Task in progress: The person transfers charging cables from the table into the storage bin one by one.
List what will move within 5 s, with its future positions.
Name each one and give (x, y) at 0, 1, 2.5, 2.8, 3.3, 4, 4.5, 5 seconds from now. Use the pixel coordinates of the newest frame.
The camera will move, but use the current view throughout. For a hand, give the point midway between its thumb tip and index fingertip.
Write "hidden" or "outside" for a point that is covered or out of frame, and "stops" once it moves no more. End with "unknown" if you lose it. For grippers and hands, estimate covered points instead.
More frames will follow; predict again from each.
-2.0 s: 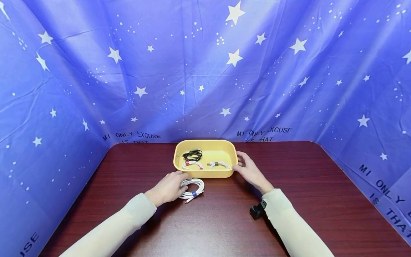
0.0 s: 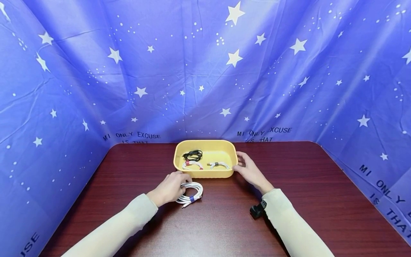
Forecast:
coiled white cable with blue strap: (189, 193) (190, 193) (195, 183) (197, 179) (199, 174) (203, 164) (208, 158) (210, 154)
left hand: (192, 187) (192, 187) (198, 175) (200, 171) (202, 166) (206, 157) (211, 151) (214, 146)

